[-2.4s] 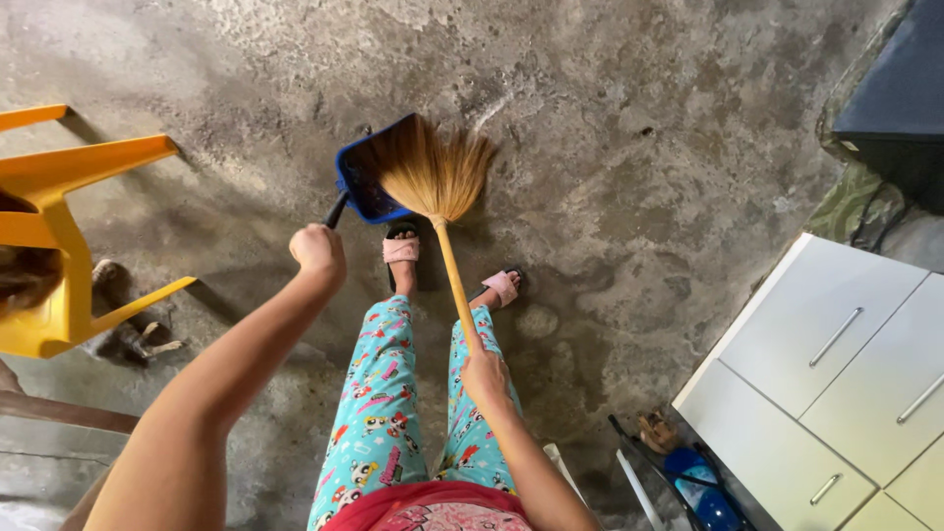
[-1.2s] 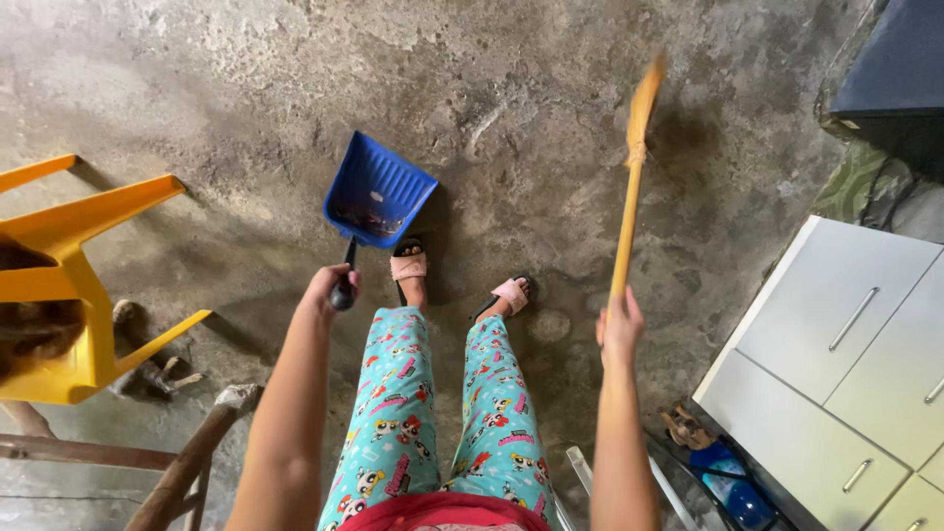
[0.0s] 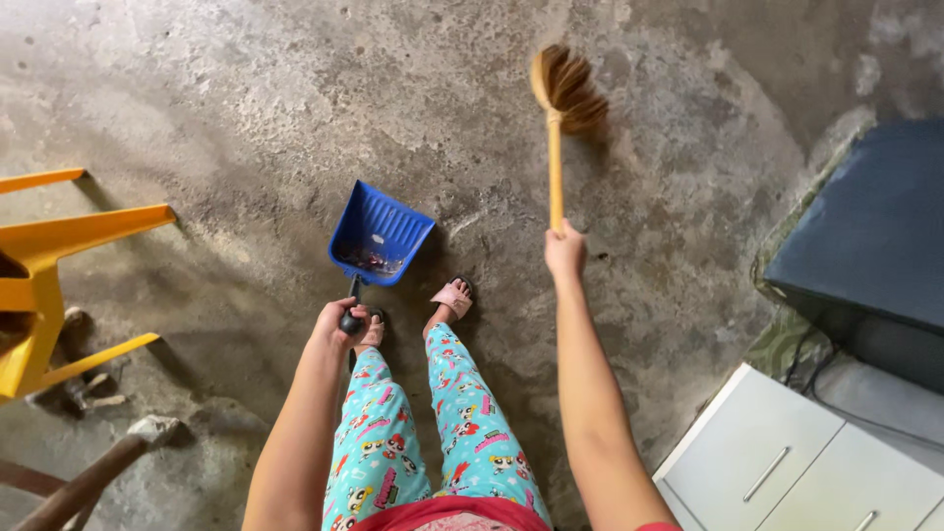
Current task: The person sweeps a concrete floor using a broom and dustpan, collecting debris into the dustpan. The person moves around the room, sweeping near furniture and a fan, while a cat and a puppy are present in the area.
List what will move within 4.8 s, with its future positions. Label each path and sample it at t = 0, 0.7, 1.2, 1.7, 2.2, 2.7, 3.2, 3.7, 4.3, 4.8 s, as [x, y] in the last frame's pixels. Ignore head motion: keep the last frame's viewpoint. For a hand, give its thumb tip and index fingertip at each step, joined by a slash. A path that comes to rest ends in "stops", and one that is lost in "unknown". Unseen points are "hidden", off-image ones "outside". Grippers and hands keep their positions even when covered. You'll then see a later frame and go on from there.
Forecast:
straw broom with yellow handle: [555, 121] [475, 176] [379, 254] [626, 351] [536, 332] [715, 478] [635, 379] [787, 355] [706, 289] [861, 163]
blue dustpan with black handle: [378, 239] [357, 245] [337, 256] [426, 260] [493, 296] [558, 331] [588, 328] [613, 305] [649, 270] [666, 248]
left hand: [358, 292]/[359, 301] [338, 297]/[341, 307] [313, 303]/[310, 313] [362, 297]/[354, 308] [451, 315]/[444, 323] [498, 349]/[493, 357] [538, 336]/[532, 343] [552, 330]/[545, 338] [616, 302]/[617, 311] [625, 294]/[628, 304]
right hand: [548, 231]/[557, 223] [611, 313]/[609, 290] [428, 344]/[430, 335] [598, 492]/[596, 480] [550, 447]/[541, 443] outside [609, 474]/[603, 462] [767, 476]/[762, 464] [752, 383]/[742, 371] [846, 275]/[847, 261]

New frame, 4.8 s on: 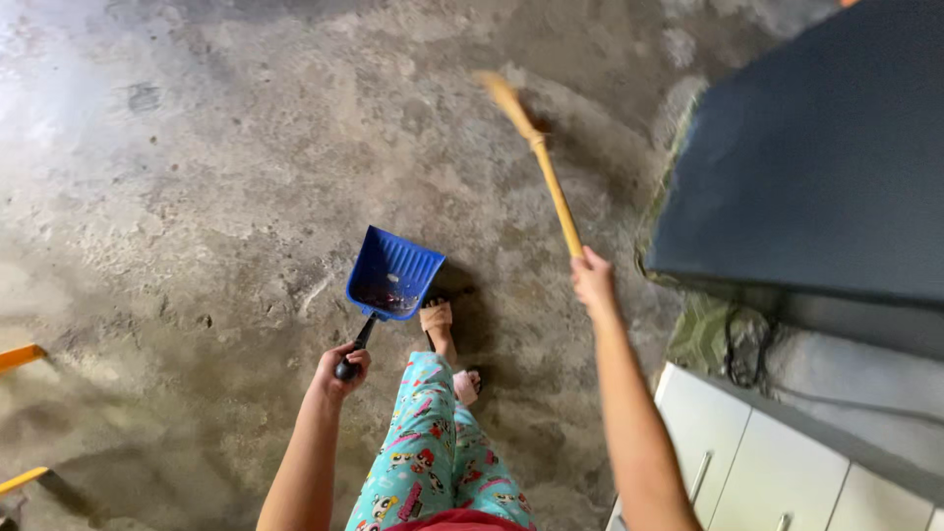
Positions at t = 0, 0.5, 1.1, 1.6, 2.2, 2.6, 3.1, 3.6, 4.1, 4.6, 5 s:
straw broom with yellow handle: [540, 148] [400, 215] [656, 86] outside outside outside outside outside outside outside outside
blue dustpan with black handle: [392, 277] [356, 238] [406, 152] [455, 87] outside outside outside outside outside outside outside
left hand: [356, 333]/[357, 343] [349, 286]/[348, 294] [395, 220]/[395, 228] [445, 136]/[445, 142] [455, 45]/[456, 50] [475, 2]/[473, 6] outside outside outside outside outside
right hand: [574, 258]/[582, 244] [514, 256]/[507, 251] [642, 145]/[642, 147] [646, 54]/[637, 64] outside outside outside outside outside outside outside

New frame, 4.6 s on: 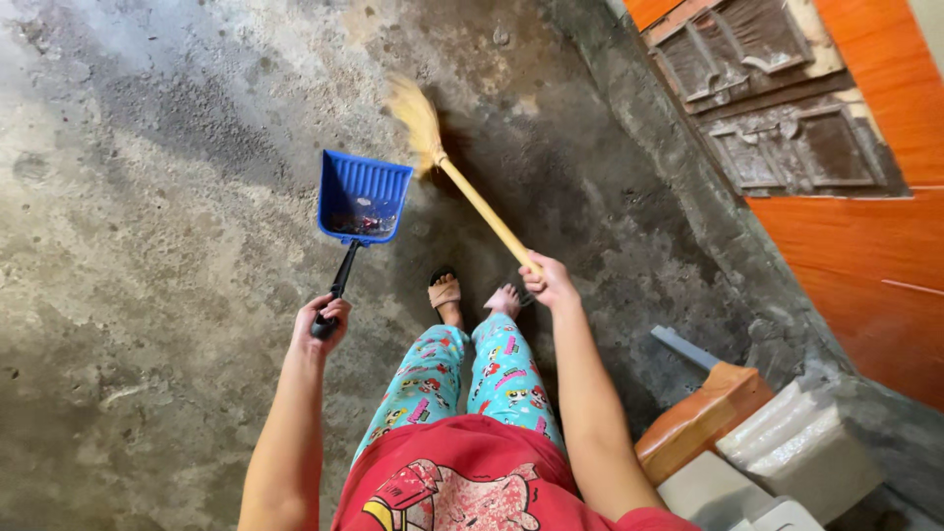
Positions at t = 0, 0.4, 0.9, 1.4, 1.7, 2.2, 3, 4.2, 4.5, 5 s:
straw broom with yellow handle: [444, 162] [652, 88] [456, 24] outside [378, 24] [288, 122] outside outside outside outside
blue dustpan with black handle: [363, 201] [381, 174] [416, 137] [393, 110] [320, 119] [155, 177] [160, 220] [62, 338] [103, 319] [60, 308]
left hand: [332, 291]/[328, 301] [362, 261]/[360, 270] [423, 231]/[425, 239] [415, 213]/[420, 219] [370, 221]/[376, 226] [291, 249]/[301, 252] [304, 225]/[310, 222] [191, 342]/[201, 341] [184, 323]/[192, 324] [128, 307]/[137, 307]
right hand: [531, 251]/[523, 252] [651, 193]/[650, 192] [554, 78]/[551, 90] [598, 33]/[596, 35] [462, 33]/[463, 49] [418, 143]/[431, 156] [206, 12]/outside [95, 127]/[95, 125] [94, 244]/[97, 242] [33, 260]/[30, 252]

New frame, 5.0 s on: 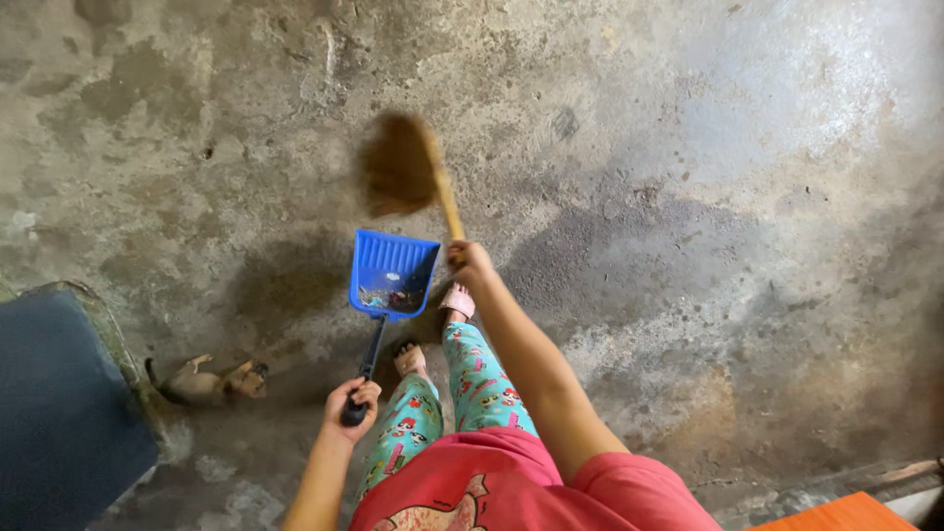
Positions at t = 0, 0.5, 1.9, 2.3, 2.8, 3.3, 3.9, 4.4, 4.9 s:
straw broom with yellow handle: [441, 177] [611, 176] outside outside [665, 98] [572, 245] [773, 202] [699, 399] [865, 232]
blue dustpan with black handle: [392, 276] [366, 205] outside outside outside outside [674, 76] [747, 159] [790, 183]
left hand: [362, 375]/[358, 385] [322, 311]/[321, 319] [281, 36]/[272, 43] outside outside outside [634, 32]/[628, 22] [709, 104]/[704, 96] [770, 146]/[770, 137]
right hand: [450, 238]/[457, 241] [504, 200]/[504, 203] outside outside [535, 164]/[552, 176] [567, 223]/[567, 223] [655, 268]/[651, 261] [662, 372]/[658, 366] [763, 302]/[752, 296]

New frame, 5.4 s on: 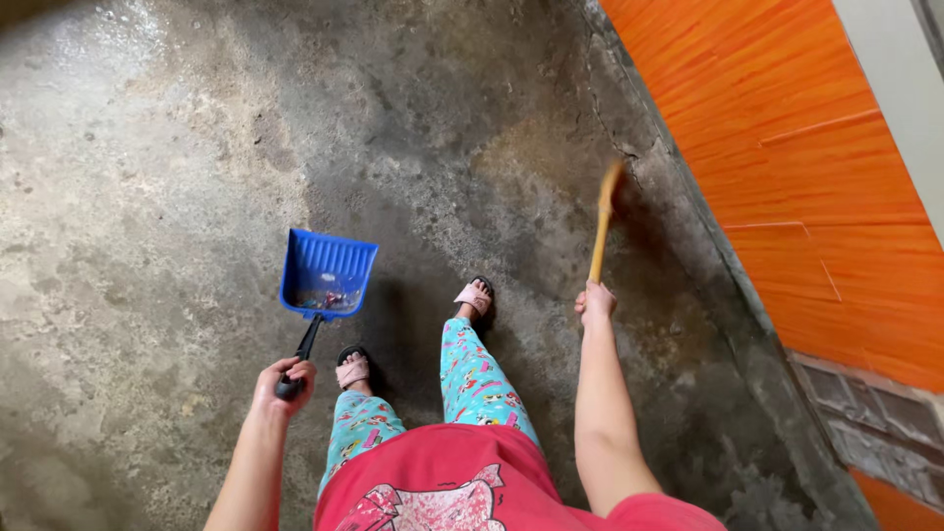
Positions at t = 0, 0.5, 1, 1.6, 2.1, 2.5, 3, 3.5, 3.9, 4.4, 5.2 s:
straw broom with yellow handle: [605, 211] [431, 154] [610, 31] outside outside outside outside outside outside outside [269, 68]
blue dustpan with black handle: [327, 277] [395, 250] [397, 167] [356, 74] [372, 3] outside outside outside outside [291, 40] [306, 161]
left hand: [298, 352]/[292, 362] [358, 305]/[356, 313] [380, 206]/[379, 214] [354, 132]/[357, 138] [391, 60]/[401, 60] [418, 43]/[439, 50] [364, 8]/[373, 10] [308, 2]/[316, 7] outside outside [407, 79]/[410, 79]
right hand: [586, 275]/[587, 277] [515, 212]/[513, 222] [620, 107]/[618, 108] [495, 30]/[497, 42] outside outside outside outside outside outside outside

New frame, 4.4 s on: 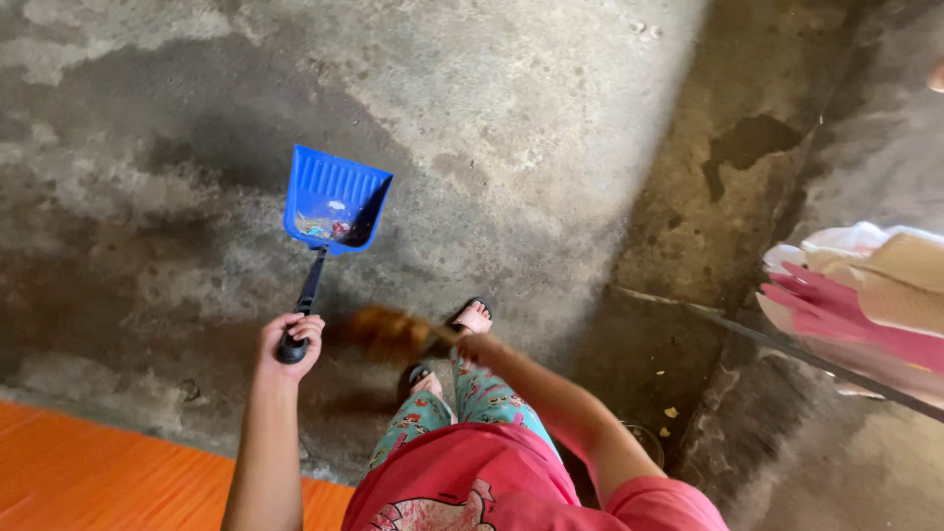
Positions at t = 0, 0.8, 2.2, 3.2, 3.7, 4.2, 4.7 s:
straw broom with yellow handle: [420, 332] [361, 177] outside outside outside outside outside
blue dustpan with black handle: [335, 204] [237, 117] outside outside outside outside outside
left hand: [296, 316]/[295, 321] [211, 245]/[218, 249] [161, 93]/[165, 101] outside outside outside outside
right hand: [463, 314]/[456, 320] [380, 282]/[387, 291] outside outside outside outside outside

